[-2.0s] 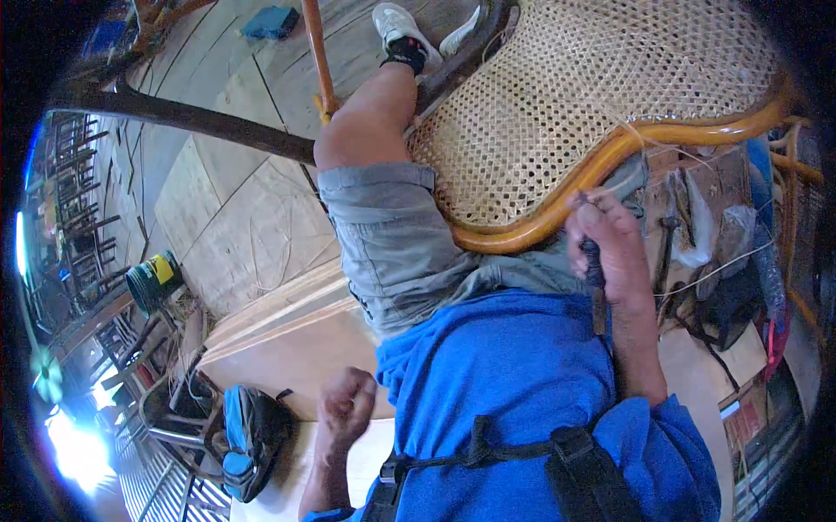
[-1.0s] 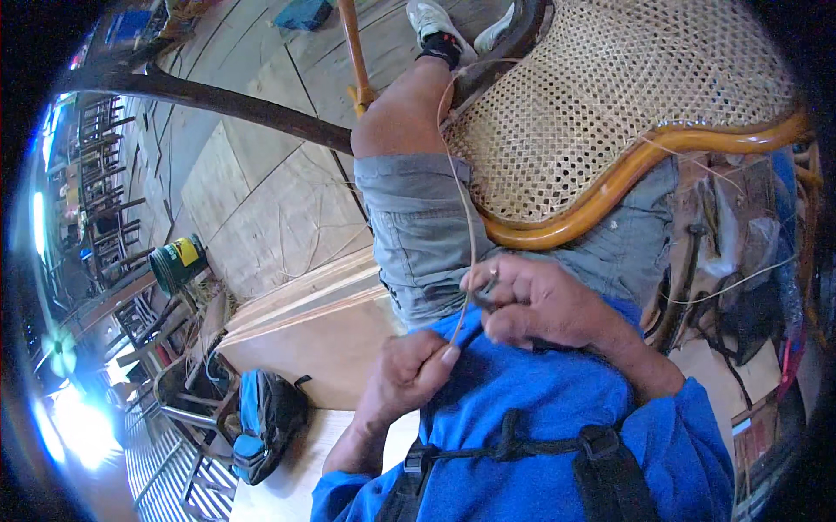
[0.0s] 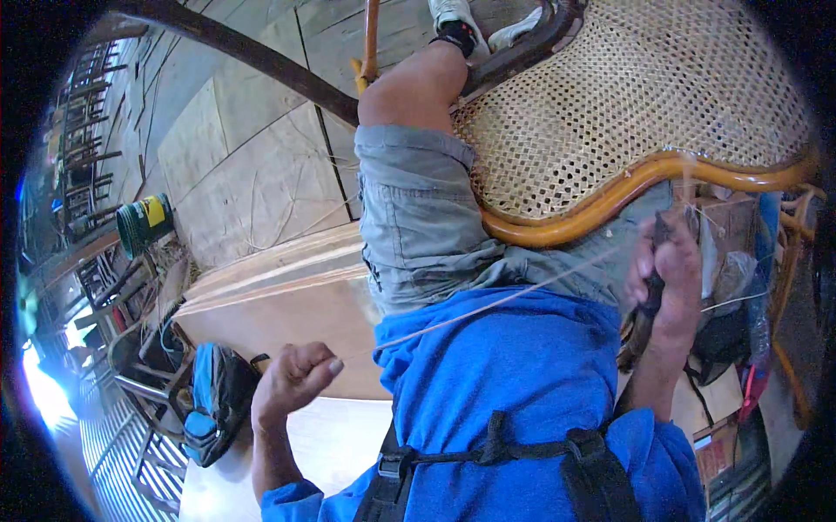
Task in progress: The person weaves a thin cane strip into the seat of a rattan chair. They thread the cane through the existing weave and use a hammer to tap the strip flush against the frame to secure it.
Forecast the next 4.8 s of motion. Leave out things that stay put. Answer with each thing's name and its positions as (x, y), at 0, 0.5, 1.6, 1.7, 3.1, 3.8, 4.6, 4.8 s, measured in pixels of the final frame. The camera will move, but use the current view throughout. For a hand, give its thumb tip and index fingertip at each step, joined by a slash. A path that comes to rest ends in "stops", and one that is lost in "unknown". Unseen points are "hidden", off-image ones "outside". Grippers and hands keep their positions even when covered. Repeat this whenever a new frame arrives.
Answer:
thin cane strip: (536, 287) (575, 240) (603, 249) (604, 250) (627, 255) (590, 261) (595, 269) (599, 265)
knife with black-wrapped handle: (654, 281) (544, 302) (588, 317) (585, 318) (588, 313) (607, 310) (582, 311) (579, 311)
left hand: (338, 358)/(330, 363) (501, 306)/(500, 292) (429, 299)/(424, 261) (476, 286)/(469, 240) (547, 288)/(547, 283) (428, 283)/(426, 251) (515, 304)/(517, 296) (467, 319)/(468, 316)
right hand: (649, 250)/(634, 229) (530, 307)/(527, 277) (578, 269)/(573, 259) (574, 271)/(570, 260) (582, 283)/(573, 282) (602, 265)/(593, 266) (574, 291)/(567, 288) (574, 284)/(565, 293)

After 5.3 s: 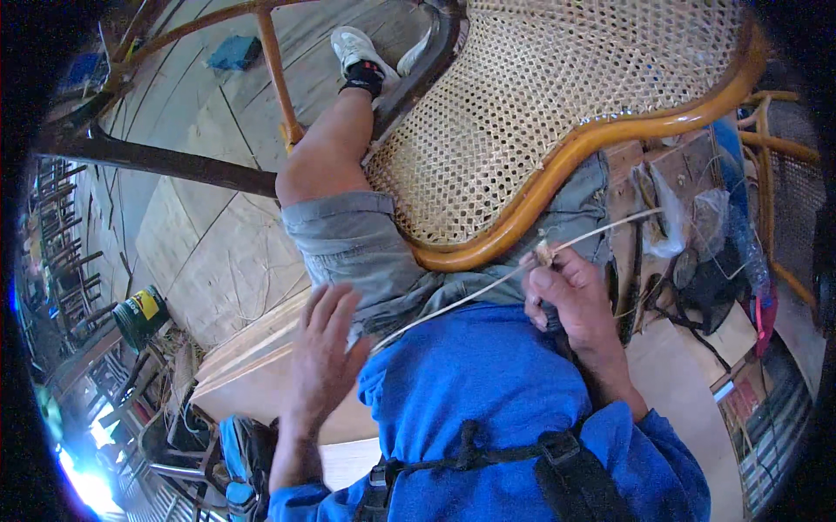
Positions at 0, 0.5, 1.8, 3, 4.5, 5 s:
thin cane strip: (516, 271) (548, 267) (539, 269) (570, 173) (411, 255) (287, 332)
knife with black-wrapped handle: (550, 308) (540, 323) (529, 330) (558, 252) (516, 327) (334, 356)
left hand: (363, 325)/(352, 294) (448, 331)/(446, 325) (420, 354)/(419, 350) (503, 279)/(499, 274) (383, 304)/(397, 310) (300, 352)/(307, 362)
right hand: (530, 272)/(523, 273) (522, 287)/(517, 290) (508, 298)/(504, 301) (534, 252)/(531, 252) (483, 323)/(459, 288) (306, 369)/(295, 343)

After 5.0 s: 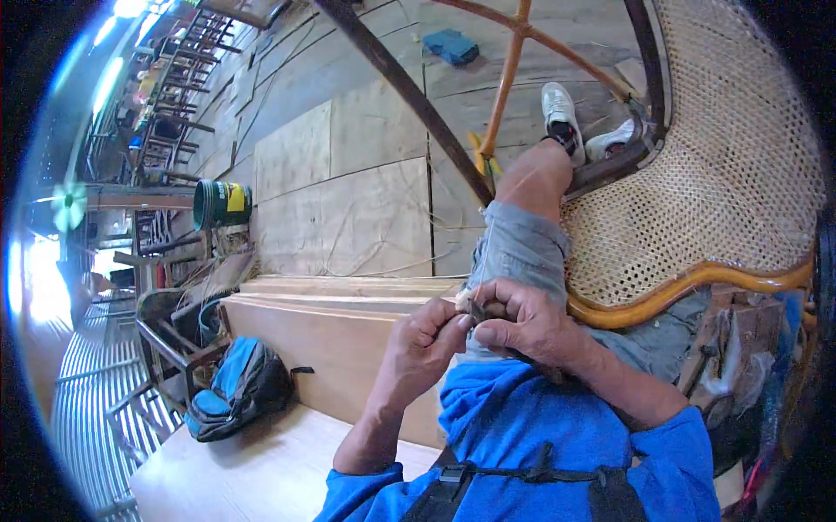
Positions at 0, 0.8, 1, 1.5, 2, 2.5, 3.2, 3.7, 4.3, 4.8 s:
thin cane strip: (468, 294) (549, 267) (559, 263) (589, 291) (563, 264) (586, 294) (623, 292) (632, 301) (659, 300) (585, 249)
knife with black-wrapped handle: (503, 333) (632, 291) (616, 306) (634, 309) (667, 321) (672, 326) (673, 325) (703, 325) (713, 333) (690, 349)
left hand: (463, 316)/(461, 328) (363, 340)/(363, 349) (354, 312)/(352, 311) (552, 306)/(544, 312) (509, 281)/(510, 282) (478, 304)/(475, 299) (568, 302)/(564, 306) (404, 261)/(401, 247) (587, 300)/(582, 296) (564, 270)/(565, 274)
right hand: (476, 331)/(466, 307) (623, 252)/(608, 243) (607, 268)/(599, 256) (630, 279)/(627, 267) (697, 273)/(685, 272) (689, 287)/(690, 279) (704, 280)/(692, 279) (731, 289)/(728, 283) (740, 298)/(739, 296) (722, 308)/(708, 308)

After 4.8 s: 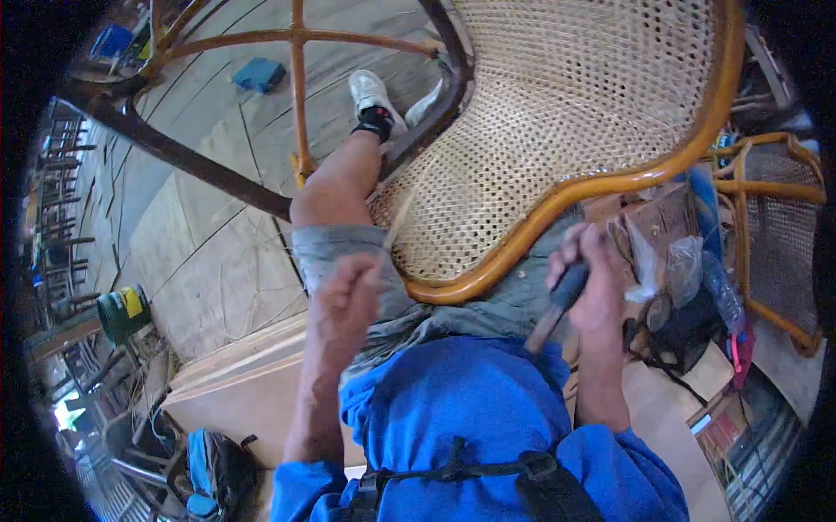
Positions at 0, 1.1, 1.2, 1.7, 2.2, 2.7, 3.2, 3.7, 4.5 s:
thin cane strip: (389, 240) (451, 303) (449, 310) (442, 321) (421, 342) (475, 302) (393, 342) (393, 312) (345, 308)
knife with black-wrapped handle: (566, 290) (493, 333) (495, 339) (475, 345) (510, 330) (509, 337) (609, 302) (560, 318) (616, 297)
left hand: (373, 273)/(380, 273) (440, 315)/(438, 313) (430, 330)/(431, 328) (416, 346)/(415, 346) (347, 402)/(345, 399) (475, 314)/(473, 306) (356, 371)/(357, 368) (492, 301)/(504, 302) (447, 308)/(448, 302)
right hand: (589, 231)/(572, 237) (472, 299)/(463, 285) (470, 308)/(461, 293) (456, 325)/(449, 314) (491, 293)/(488, 290) (494, 310)/(487, 304) (623, 259)/(611, 252) (543, 284)/(545, 280) (621, 253)/(621, 260)

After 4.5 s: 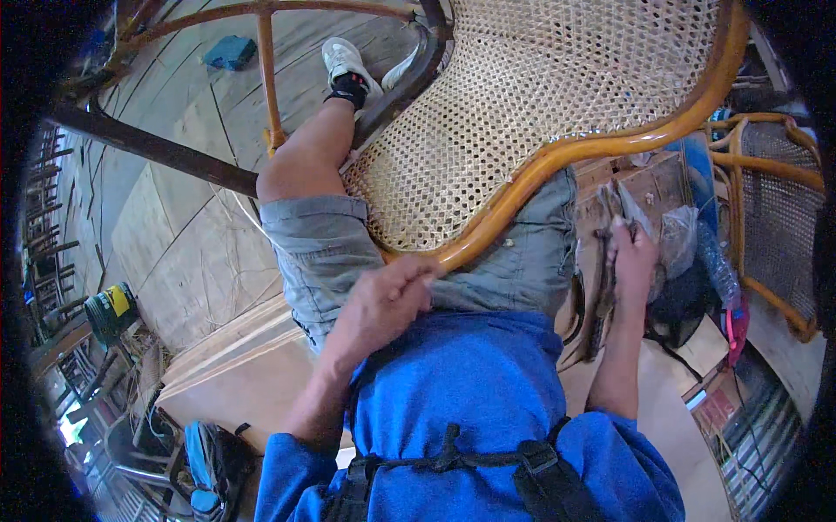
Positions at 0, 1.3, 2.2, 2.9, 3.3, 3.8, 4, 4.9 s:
thin cane strip: (320, 284) (297, 325) (327, 337) (360, 147) (343, 207) (330, 271) (332, 269) (339, 254)
hammer with wrapped grip: (598, 281) (613, 263) (409, 70) (419, 51) (437, 68) (428, 94) (420, 94) (414, 103)
left hand: (430, 280)/(432, 273) (437, 267)/(423, 256) (444, 266)/(436, 264) (426, 73)/(422, 83) (449, 138)/(433, 125) (438, 207)/(413, 180) (439, 208)/(414, 181) (430, 165)/(419, 164)
right hand: (616, 222)/(616, 229) (629, 253)/(640, 233) (487, 95)/(496, 96) (499, 92)/(505, 96) (505, 106)/(513, 103) (488, 101)/(510, 110) (484, 99)/(504, 110) (478, 105)/(503, 115)

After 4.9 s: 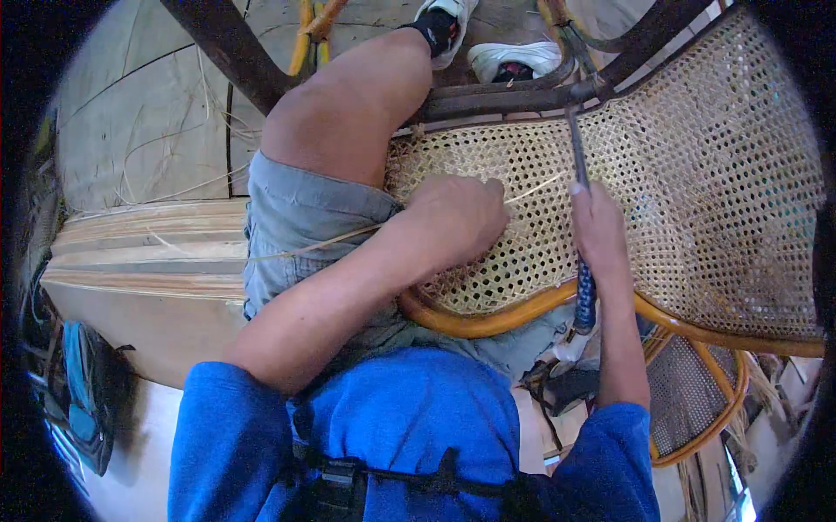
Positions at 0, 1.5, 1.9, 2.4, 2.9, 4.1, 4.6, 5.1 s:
thin cane strip: (333, 240) (308, 248) (308, 239) (306, 225) (308, 224) (241, 251) stops
hammer with wrapped grip: (581, 196) (576, 201) (577, 198) (560, 205) (566, 200) (548, 208) (554, 203) (545, 203)
left hand: (503, 217)/(483, 195) (476, 224)/(467, 218) (477, 227)/(464, 225) (477, 232)/(462, 229) (477, 234)/(463, 232) (331, 113)/(326, 99) (332, 106)/(329, 91) (334, 104)/(329, 88)
right hand: (577, 185)/(583, 207) (572, 187)/(575, 208) (567, 189)/(571, 212) (557, 188)/(557, 211) (556, 193)/(558, 210) (546, 204)/(550, 211) (546, 199)/(550, 211) (537, 204)/(542, 212)

